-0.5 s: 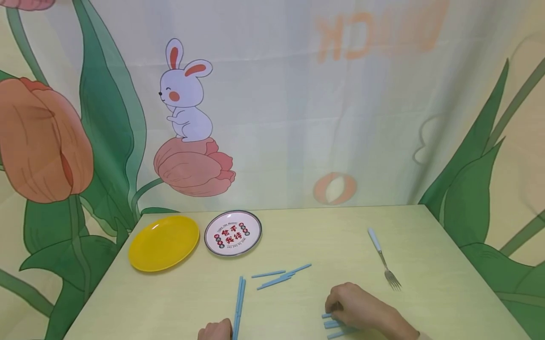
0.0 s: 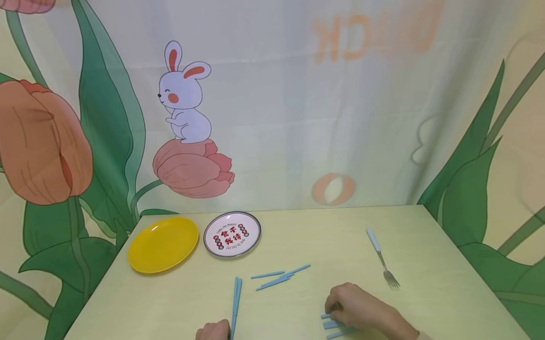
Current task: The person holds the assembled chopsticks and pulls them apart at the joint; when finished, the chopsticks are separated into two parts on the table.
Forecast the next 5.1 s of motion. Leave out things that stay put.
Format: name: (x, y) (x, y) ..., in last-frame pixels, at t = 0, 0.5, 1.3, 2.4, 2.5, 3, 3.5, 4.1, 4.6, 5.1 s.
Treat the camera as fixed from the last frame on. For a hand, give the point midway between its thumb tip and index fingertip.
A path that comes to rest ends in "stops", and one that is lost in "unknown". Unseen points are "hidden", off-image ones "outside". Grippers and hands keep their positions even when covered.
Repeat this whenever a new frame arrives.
light blue two-part chopstick: hidden hidden (242, 273) (261, 246) (263, 246) (274, 247) (282, 244) (282, 243) (280, 243) (236, 247)
right hand: (323, 304) (323, 296) (320, 271) (307, 237) (305, 236) (297, 232) (293, 235) (292, 239) (292, 236) (325, 227)

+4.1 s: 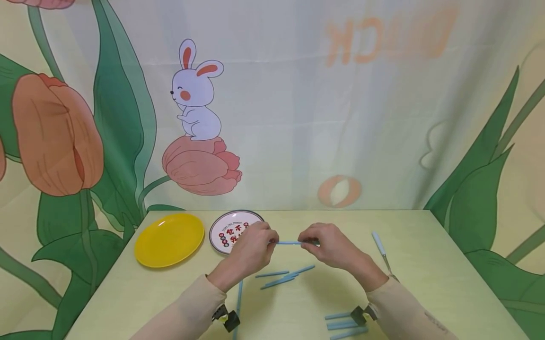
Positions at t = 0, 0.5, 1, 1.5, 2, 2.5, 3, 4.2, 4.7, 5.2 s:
light blue two-part chopstick: (289, 243) (287, 242) (242, 245) (245, 247) (252, 245) (258, 246) (265, 250) (273, 264) (275, 268) (276, 270)
light blue chopstick handle half: hidden hidden (336, 233) (335, 243) (335, 244) (334, 251) (333, 262) (333, 284) (333, 292) (334, 298)
left hand: (277, 238) (275, 238) (236, 240) (240, 241) (247, 240) (254, 240) (260, 244) (268, 257) stops
right hand: (298, 239) (298, 236) (331, 228) (328, 238) (328, 239) (326, 247) (325, 256) (325, 278) (325, 283) (325, 289)

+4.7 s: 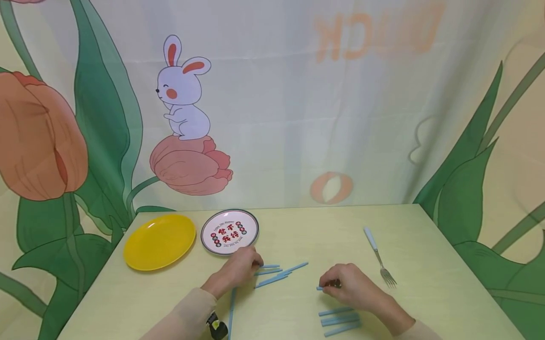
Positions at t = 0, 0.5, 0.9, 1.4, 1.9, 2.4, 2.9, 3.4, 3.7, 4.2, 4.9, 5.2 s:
light blue chopstick handle half: (326, 288) (327, 294) (327, 297) (328, 302) (328, 302) (328, 303) (327, 304) (327, 305) stops
left hand: (262, 258) (263, 259) (263, 261) (263, 261) (262, 261) (252, 262) (243, 273) (241, 288) (239, 299) (232, 310) (231, 315) (229, 314)
right hand: (318, 280) (318, 286) (319, 288) (319, 292) (319, 293) (320, 294) (319, 295) stops

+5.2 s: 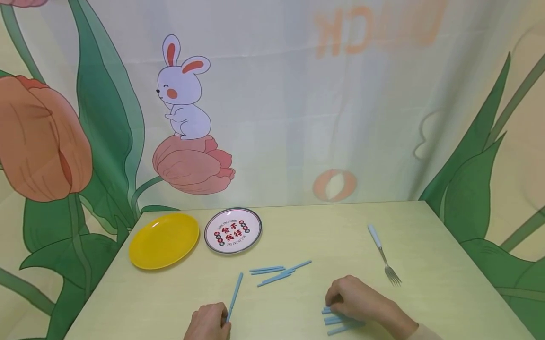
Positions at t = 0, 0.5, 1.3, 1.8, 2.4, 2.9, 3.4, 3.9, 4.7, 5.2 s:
light blue two-part chopstick: (233, 302) (231, 292) (251, 266) (267, 258) (283, 256) (282, 258) (222, 250) (245, 253) (257, 252) (263, 254)
light blue chopstick handle half: hidden hidden hidden hidden hidden hidden (339, 244) (328, 256) (327, 272) (326, 283)
left hand: (232, 312) (228, 304) (239, 272) (249, 257) (265, 249) (272, 250) (229, 244) (245, 246) (257, 245) (262, 248)
right hand: (324, 297) (323, 293) (314, 264) (307, 253) (295, 249) (291, 251) (332, 239) (324, 251) (322, 266) (322, 275)

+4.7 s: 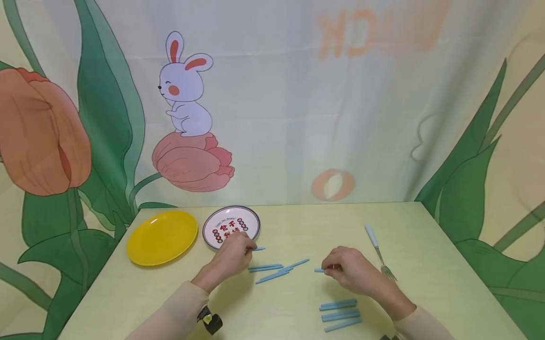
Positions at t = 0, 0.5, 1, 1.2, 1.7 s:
light blue two-part chopstick: (256, 249) (262, 252) (266, 258) (267, 258) hidden
light blue chopstick handle half: (324, 270) (324, 281) (325, 290) (326, 292) hidden
left hand: (256, 243) (260, 246) (264, 250) (265, 251) unknown
right hand: (320, 264) (319, 273) (321, 281) (321, 283) unknown

